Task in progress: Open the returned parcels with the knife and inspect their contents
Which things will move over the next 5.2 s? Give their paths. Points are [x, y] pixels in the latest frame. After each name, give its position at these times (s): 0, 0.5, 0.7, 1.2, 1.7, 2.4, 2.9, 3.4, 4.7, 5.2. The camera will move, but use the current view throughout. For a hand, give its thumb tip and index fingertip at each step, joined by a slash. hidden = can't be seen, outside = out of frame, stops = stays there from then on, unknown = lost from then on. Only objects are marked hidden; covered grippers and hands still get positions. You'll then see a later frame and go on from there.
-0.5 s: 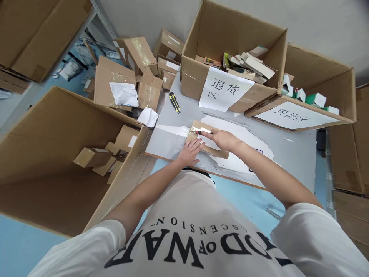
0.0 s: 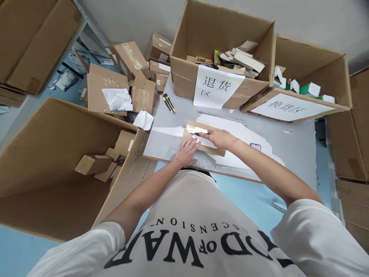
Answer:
red and black utility knife: [205, 136] [240, 146] [242, 148] [241, 153] [235, 155] [236, 166] [242, 167] [232, 160] [227, 120] [235, 138]
left hand: [196, 160]/[200, 142] [197, 159]/[200, 142] [197, 160]/[200, 142] [201, 153]/[201, 136] [202, 152]/[202, 127] [201, 151]/[202, 127] [201, 152]/[202, 127] [190, 123]/[190, 117] [195, 154]/[191, 154] [196, 154]/[191, 149]
right hand: [211, 140]/[199, 133] [254, 152]/[235, 144] [256, 155]/[238, 146] [246, 157]/[244, 148] [237, 158]/[236, 150] [239, 171]/[235, 161] [244, 172]/[244, 162] [232, 162]/[230, 158] [225, 118]/[227, 120] [232, 140]/[233, 139]

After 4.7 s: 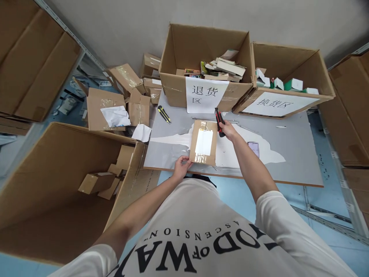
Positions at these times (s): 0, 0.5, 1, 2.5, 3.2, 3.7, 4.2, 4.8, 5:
red and black utility knife: [220, 122] [229, 137] [224, 166] [238, 141] [233, 157] [233, 168] [236, 169] [242, 163] [235, 155]
left hand: [192, 159]/[189, 159] [193, 159]/[189, 154] [198, 121]/[198, 120] [185, 148]/[180, 134] [199, 158]/[195, 134] [198, 157]/[194, 134] unknown
right hand: [217, 121]/[219, 123] [226, 140]/[227, 140] [225, 168]/[223, 165] [235, 145]/[234, 143] [232, 160]/[231, 151] [232, 172]/[229, 162] [235, 172]/[231, 164] [244, 167]/[243, 160] [234, 163]/[236, 155]

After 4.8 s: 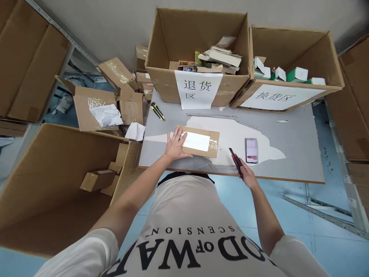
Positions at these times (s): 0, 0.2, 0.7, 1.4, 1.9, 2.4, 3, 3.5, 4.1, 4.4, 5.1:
red and black utility knife: [237, 162] [230, 154] [226, 152] [219, 163] stops
left hand: [192, 156]/[187, 133] [191, 154]/[188, 135] [193, 164]/[194, 148] [194, 171]/[194, 149] [193, 173]/[194, 151] [188, 164]/[193, 150] [172, 152]/[180, 131] [173, 151]/[181, 130] [187, 149]/[189, 144] [192, 152]/[189, 147] [185, 161]/[177, 132]
right hand: [239, 166]/[239, 158] [230, 161]/[232, 153] [224, 160]/[227, 152] [202, 142]/[199, 132] [206, 123]/[209, 123] [210, 126]/[208, 121] [200, 154]/[200, 143] [199, 168]/[195, 156] [203, 148]/[199, 145] [201, 146]/[200, 147] [203, 157]/[222, 138]

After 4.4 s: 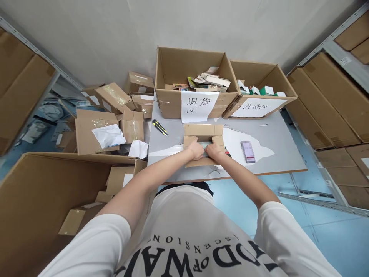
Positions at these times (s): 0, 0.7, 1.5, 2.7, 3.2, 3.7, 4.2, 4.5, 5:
small cardboard parcel with white label: [204, 146] [203, 149] [205, 149] [205, 148] [204, 145] [201, 135] stops
green and white product box: [204, 148] [204, 148] [200, 150] [199, 150] [200, 146] [203, 138] [220, 152] [220, 157] [212, 157]
thin white wrapping sheet: [203, 148] [203, 148] [202, 148] [198, 148] [199, 144] [204, 137] [227, 147] [227, 152] [221, 158]
left hand: [203, 158]/[198, 155] [198, 168]/[186, 142] unknown
right hand: [209, 152]/[208, 154] [213, 162]/[225, 143] [215, 156]/[211, 156] [205, 156]/[193, 146] [206, 153]/[195, 143] [212, 148]/[201, 132] [219, 160]/[218, 139] [218, 167]/[218, 149] [210, 170]/[213, 152]

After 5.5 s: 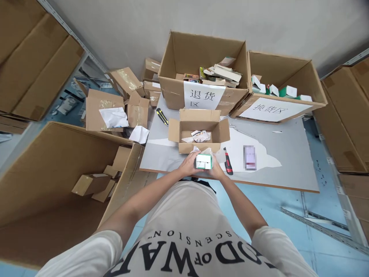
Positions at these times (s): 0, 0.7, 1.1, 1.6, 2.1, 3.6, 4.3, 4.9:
cream white thermos bottle: hidden hidden hidden [207, 159] [207, 159] [206, 163] [215, 160] [222, 143]
thin white wrapping sheet: [218, 158] [225, 154] [224, 154] [227, 153] [227, 155] hidden [227, 172] [227, 172]
left hand: [203, 172]/[202, 152] [205, 172]/[203, 156] [204, 171]/[206, 156] [205, 162]/[206, 157] [210, 164]/[205, 157] [205, 172]/[204, 154] [202, 171]/[203, 152] [212, 171]/[202, 150]
right hand: [203, 171]/[208, 154] [215, 169]/[208, 163] [217, 155]/[209, 151] [216, 164]/[210, 167] [216, 165]/[210, 169] [211, 169]/[205, 164] [225, 167]/[217, 156] [240, 154]/[250, 141]

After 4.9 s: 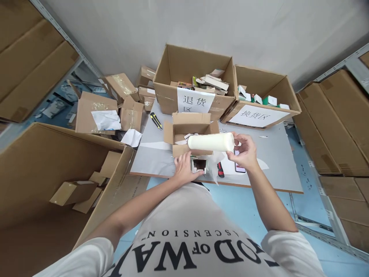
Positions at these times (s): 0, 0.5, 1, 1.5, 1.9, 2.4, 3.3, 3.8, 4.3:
cream white thermos bottle: [211, 142] [204, 132] [206, 146] [206, 148] [209, 138] stops
left hand: [203, 171]/[193, 152] [195, 128]/[208, 130] [199, 142]/[206, 142] [200, 148]/[206, 144] [201, 154]/[195, 145] [191, 146]/[200, 150] [191, 151]/[202, 153] [199, 160]/[192, 150] [190, 153]/[192, 151]
right hand: [227, 152]/[235, 140] [208, 172]/[210, 157] [230, 129]/[209, 128] [221, 129]/[214, 127] [225, 124]/[228, 118] [220, 124]/[221, 117] [227, 124]/[223, 115] [223, 124]/[223, 117] [224, 125]/[223, 118]

